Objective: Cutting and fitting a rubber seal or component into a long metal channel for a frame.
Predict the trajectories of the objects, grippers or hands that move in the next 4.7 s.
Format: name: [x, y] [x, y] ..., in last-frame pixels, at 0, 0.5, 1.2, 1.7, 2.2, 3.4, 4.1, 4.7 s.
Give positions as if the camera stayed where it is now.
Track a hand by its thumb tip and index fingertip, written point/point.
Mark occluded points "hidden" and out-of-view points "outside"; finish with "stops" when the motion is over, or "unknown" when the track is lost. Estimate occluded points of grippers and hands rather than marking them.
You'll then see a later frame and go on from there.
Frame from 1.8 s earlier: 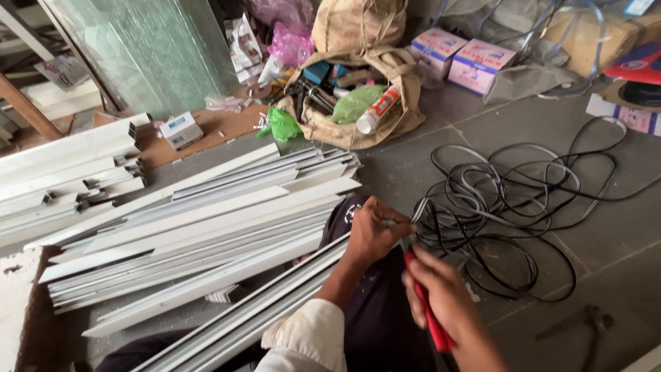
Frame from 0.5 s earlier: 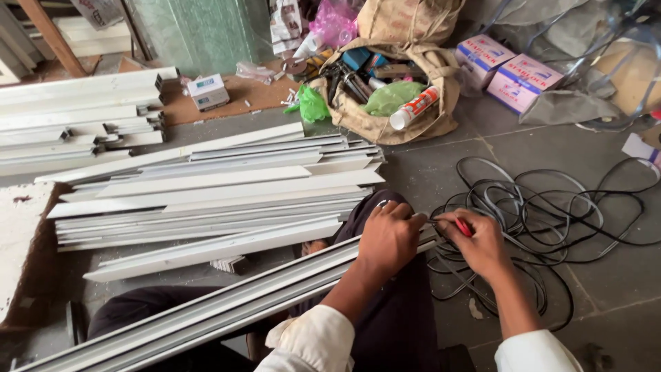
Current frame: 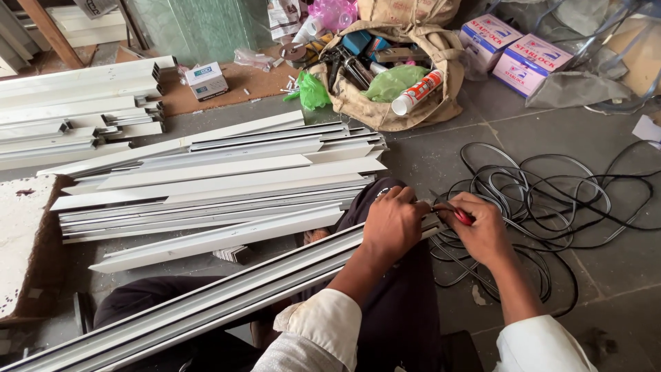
red-handled knife: [460, 215] [458, 214] [463, 212] [463, 210] [463, 231] [474, 248] [492, 245] [501, 248]
left hand: [418, 215]/[426, 210] [420, 220]/[426, 214] [422, 219]/[422, 214] [423, 215]/[425, 208] [423, 207]/[415, 202] [420, 218]/[428, 222] [449, 235]/[454, 239] [455, 248]/[456, 231]
right hand: [441, 214]/[438, 206] [445, 214]/[445, 206] [444, 217]/[442, 210] [441, 211]/[440, 209] [437, 224]/[434, 224] [442, 247]/[448, 233] [468, 246]/[462, 233] [482, 253]/[481, 245]

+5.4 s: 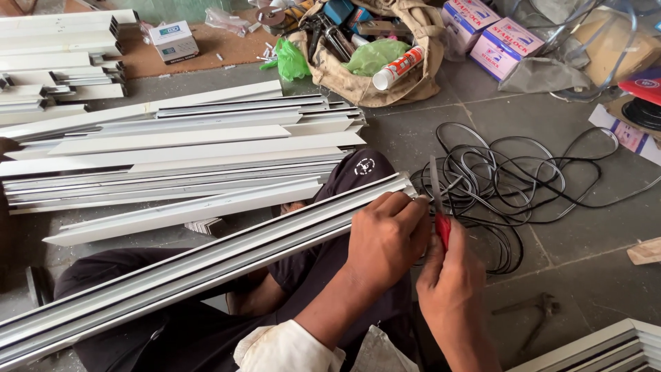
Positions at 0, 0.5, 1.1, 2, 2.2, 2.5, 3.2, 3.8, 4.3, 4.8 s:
red-handled knife: [442, 222] [443, 230] [448, 215] [434, 214] [438, 212] [434, 226] [440, 224] [445, 239] [441, 247] [442, 256]
long black rubber seal strip: [491, 186] [494, 185] [496, 186] [497, 184] [497, 183] [504, 184] stops
left hand: [426, 216]/[425, 202] [427, 220]/[428, 201] [431, 230]/[428, 209] [429, 234]/[426, 219] [432, 240]/[429, 226] [428, 241]/[424, 230] [429, 217]/[430, 224] [431, 236]/[432, 240] [433, 236]/[432, 246] [435, 243]/[434, 253]
right hand: [432, 238]/[441, 217] [433, 248]/[448, 222] [440, 234]/[441, 241] [430, 245]/[436, 233] [428, 247]/[439, 231] [425, 259]/[438, 233] [434, 247]/[442, 226] [452, 247]/[436, 241] [456, 253]/[441, 275] [458, 264]/[438, 282]

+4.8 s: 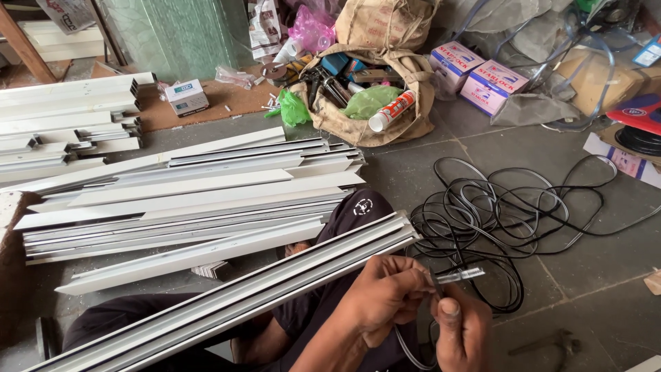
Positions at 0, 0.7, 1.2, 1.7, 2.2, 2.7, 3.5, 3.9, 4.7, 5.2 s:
red-handled knife: [438, 290] [440, 293] [437, 293] [439, 296] [426, 296] [456, 319] [481, 292] [435, 293] stops
left hand: [428, 277]/[428, 287] [429, 284]/[431, 290] [424, 284]/[425, 290] [421, 287]/[425, 293] [407, 284]/[414, 287] [410, 289]/[415, 294] [418, 283]/[420, 294] [416, 274]/[418, 286] [420, 283]/[419, 292] [426, 287]/[424, 293]
right hand: [452, 297]/[436, 317] [454, 302]/[435, 312] [452, 304]/[436, 319] [453, 305]/[428, 307] [446, 301]/[426, 318] [459, 309]/[434, 303] [450, 280]/[448, 277] [453, 298]/[432, 312] [451, 303]/[427, 292] [447, 299]/[424, 299]

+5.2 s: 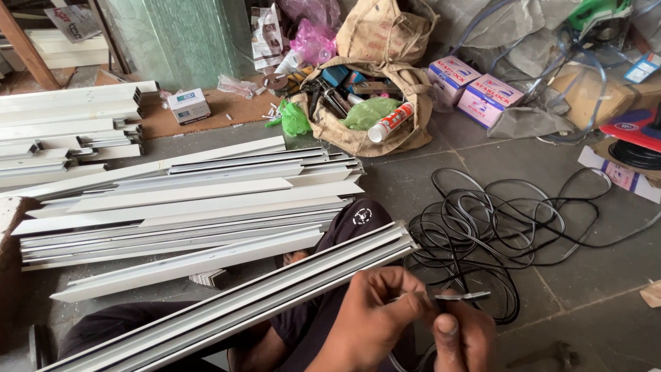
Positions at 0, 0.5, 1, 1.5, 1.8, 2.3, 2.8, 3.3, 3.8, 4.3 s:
red-handled knife: [437, 306] [430, 303] [436, 312] [446, 324] [452, 329] [436, 323] [431, 313] [437, 325] [439, 342] [435, 320]
long black rubber seal strip: [485, 229] [487, 229] [489, 231] [504, 231] [511, 236] [508, 237] [497, 234] [493, 234] [489, 233] [495, 237]
left hand: [425, 298]/[424, 304] [421, 294]/[422, 297] [427, 302]/[430, 309] [441, 310]/[438, 321] [443, 315]/[440, 326] [423, 311]/[425, 321] [416, 302]/[422, 304] [422, 312]/[425, 326] [427, 329]/[418, 339] [416, 318]/[414, 329]
right hand: [447, 311]/[423, 310] [445, 306]/[416, 305] [450, 311]/[427, 314] [458, 328]/[432, 320] [462, 337]/[441, 313] [452, 319]/[429, 335] [445, 310]/[426, 331] [455, 324]/[423, 319] [459, 346]/[431, 313] [457, 328]/[432, 329]

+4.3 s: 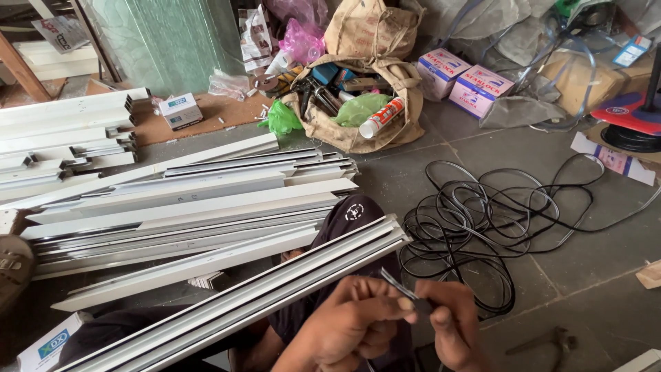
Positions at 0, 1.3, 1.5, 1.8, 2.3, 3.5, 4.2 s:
red-handled knife: [426, 308] [423, 301] [421, 307] [429, 311] [438, 309] [421, 306] [445, 316]
left hand: [405, 307]/[404, 318] [393, 290]/[412, 291] [399, 271]/[406, 303] [415, 280]/[406, 306] [409, 305]/[403, 310] [395, 302]/[420, 281] [419, 306]/[422, 303]
right hand: [446, 314]/[424, 317] [433, 306]/[417, 300] [426, 310]/[417, 289] [414, 310]/[423, 292] [418, 302]/[432, 304] [423, 311]/[412, 296] [421, 304]/[422, 296]

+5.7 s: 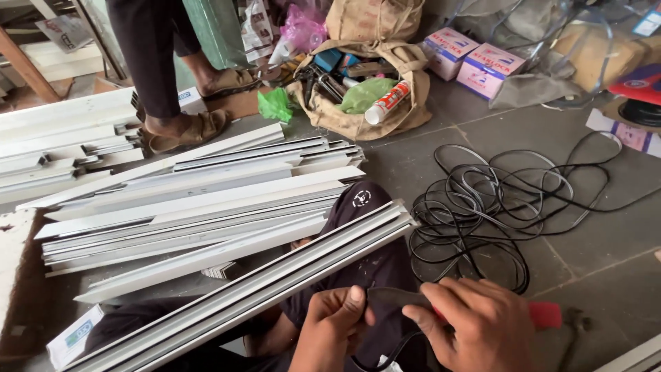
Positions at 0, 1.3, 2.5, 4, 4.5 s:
red-handled knife: [454, 308] [487, 334] [551, 297] [443, 213] [448, 217]
long white metal channel: [225, 310] [225, 310] [225, 310] [244, 299] [242, 295]
left hand: [360, 285]/[367, 321] [275, 284]/[299, 289] [392, 234]/[393, 240] [407, 207]/[403, 207] [406, 214]/[410, 207]
right hand: [409, 306]/[429, 287] [409, 301]/[411, 302] [507, 271]/[505, 248] [423, 216]/[419, 206] [425, 212]/[427, 219]

